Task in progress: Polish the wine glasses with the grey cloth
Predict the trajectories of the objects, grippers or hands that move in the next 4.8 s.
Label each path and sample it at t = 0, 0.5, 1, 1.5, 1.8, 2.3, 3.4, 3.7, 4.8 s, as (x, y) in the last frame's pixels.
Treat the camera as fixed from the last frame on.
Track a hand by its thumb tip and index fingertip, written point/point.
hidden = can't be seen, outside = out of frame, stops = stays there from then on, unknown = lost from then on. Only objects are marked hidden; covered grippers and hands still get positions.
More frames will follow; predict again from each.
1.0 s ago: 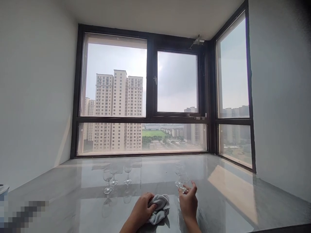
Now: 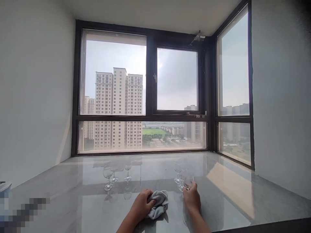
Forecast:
grey cloth: (158, 203) (158, 204) (159, 204) (153, 201) (157, 196) (155, 192) (161, 184) (156, 188) (150, 192)
clear wine glass: (108, 176) (108, 176) (108, 176) (108, 176) (109, 176) (132, 175) (147, 188) (146, 183) (136, 181)
left hand: (154, 202)/(155, 200) (154, 202)/(155, 200) (154, 195)/(154, 195) (114, 183)/(104, 181) (114, 180)/(104, 176) (130, 183)/(131, 178) (139, 190)/(143, 190) (141, 189)/(141, 191) (142, 187)/(140, 192)
right hand: (186, 186)/(190, 180) (185, 184)/(189, 179) (185, 188)/(196, 181) (153, 201)/(156, 185) (157, 197)/(160, 183) (158, 194)/(161, 180) (162, 187)/(166, 178) (158, 190)/(161, 179) (152, 196)/(154, 181)

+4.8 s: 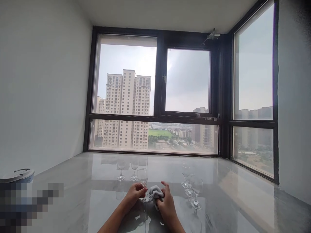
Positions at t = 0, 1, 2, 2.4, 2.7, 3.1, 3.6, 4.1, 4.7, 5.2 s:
grey cloth: (156, 194) (155, 195) (146, 211) (146, 211) (146, 211) (146, 211) (146, 211) (144, 210) (145, 203) (151, 195)
clear wine glass: (143, 181) (142, 179) (143, 178) (148, 180) (152, 176) (169, 175) (170, 172) stops
left hand: (148, 188)/(146, 192) (148, 186)/(144, 192) (144, 185)/(143, 190) (143, 189)/(144, 193) (141, 187)/(142, 180) (140, 188)/(142, 183) (137, 186)/(140, 182) (135, 185)/(134, 179) (138, 182)/(136, 175) (134, 179)/(137, 175)
right hand: (158, 198)/(160, 183) (157, 199)/(160, 182) (155, 195)/(160, 181) (148, 187)/(156, 171) (152, 175)/(161, 166) (167, 171)/(174, 165) (164, 173)/(170, 166) (151, 209)/(149, 192) (146, 215)/(148, 192) (157, 204)/(154, 185)

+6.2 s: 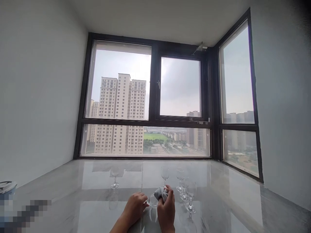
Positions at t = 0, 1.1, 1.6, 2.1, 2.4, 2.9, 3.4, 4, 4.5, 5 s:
grey cloth: (161, 194) (154, 197) (158, 197) (154, 199) (158, 197) (154, 201) (156, 197) (144, 216) stops
clear wine glass: (153, 201) (147, 189) (149, 197) (146, 196) (149, 197) (146, 198) (147, 196) (139, 182) (153, 190) (170, 189)
left hand: (145, 204)/(146, 206) (141, 197)/(142, 201) (138, 198)/(144, 200) (135, 196)/(141, 198) (139, 196)/(144, 199) (137, 196)/(142, 197) (138, 196)/(142, 199) (143, 186)/(142, 193) (153, 202)/(153, 200) (125, 185)/(126, 182)
right hand: (163, 197)/(165, 186) (158, 198)/(162, 185) (159, 200)/(162, 186) (155, 203)/(156, 186) (159, 200)/(165, 185) (154, 204)/(156, 188) (155, 194)/(159, 186) (148, 199)/(155, 186) (153, 193)/(163, 182) (164, 187)/(176, 182)

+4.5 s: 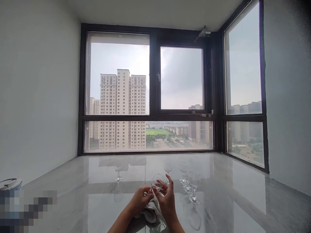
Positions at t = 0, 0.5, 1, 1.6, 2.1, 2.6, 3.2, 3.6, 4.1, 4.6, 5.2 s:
grey cloth: (151, 211) (151, 211) (151, 211) (145, 209) (149, 196) (156, 190) (164, 183) (159, 184) (158, 184) (151, 192) (151, 193)
clear wine glass: (156, 183) (173, 181) (174, 179) stops
clear wine glass: (119, 170) (119, 170) (119, 170) (119, 170) (125, 170) (149, 180) (153, 186) (146, 171) (148, 170) (144, 171) (146, 175)
left hand: (156, 195)/(157, 193) (128, 178)/(130, 176) (126, 180)/(123, 176) (127, 181)/(124, 177) (129, 180)/(129, 182) (140, 184)/(142, 186) (148, 189)/(145, 192) (143, 177)/(142, 183) (145, 177)/(144, 182) (147, 179)/(148, 183) unknown
right hand: (156, 186)/(166, 175) (167, 180)/(179, 175) (170, 174)/(179, 170) (151, 218)/(148, 192) (157, 204)/(154, 184) unknown

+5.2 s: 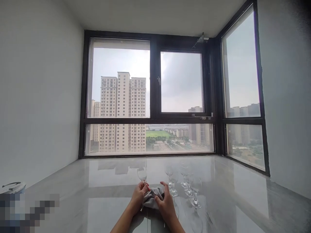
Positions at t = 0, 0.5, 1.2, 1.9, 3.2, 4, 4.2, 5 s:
grey cloth: (153, 197) (153, 204) (156, 197) (153, 203) (155, 212) stops
clear wine glass: (148, 178) (151, 180) (150, 180) (142, 178) (153, 185) (163, 182) (165, 182) (159, 181)
right hand: (157, 196)/(159, 183) (157, 199)/(159, 186) (156, 195)/(159, 185) (155, 199)/(155, 188) (156, 194)/(159, 182) (160, 188)/(165, 180) (164, 187)/(169, 181) (160, 190)/(161, 185)

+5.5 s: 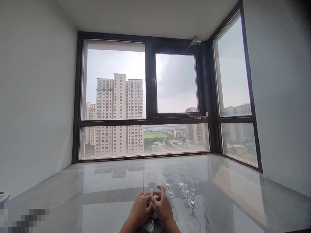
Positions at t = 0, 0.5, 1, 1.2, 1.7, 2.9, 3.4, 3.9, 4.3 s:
clear wine glass: (170, 184) (170, 184) (170, 184) (171, 182) (168, 181) (132, 179) (127, 179) (120, 179) (119, 179)
clear wine glass: (152, 182) (132, 179) (127, 174) stops
right hand: (153, 196)/(156, 187) (153, 202)/(154, 190) (155, 199)/(155, 190) (165, 195)/(166, 187) (161, 195)/(161, 190) (152, 200)/(153, 195) (153, 199)/(153, 196) (154, 198)/(153, 196) (161, 193)/(162, 187)

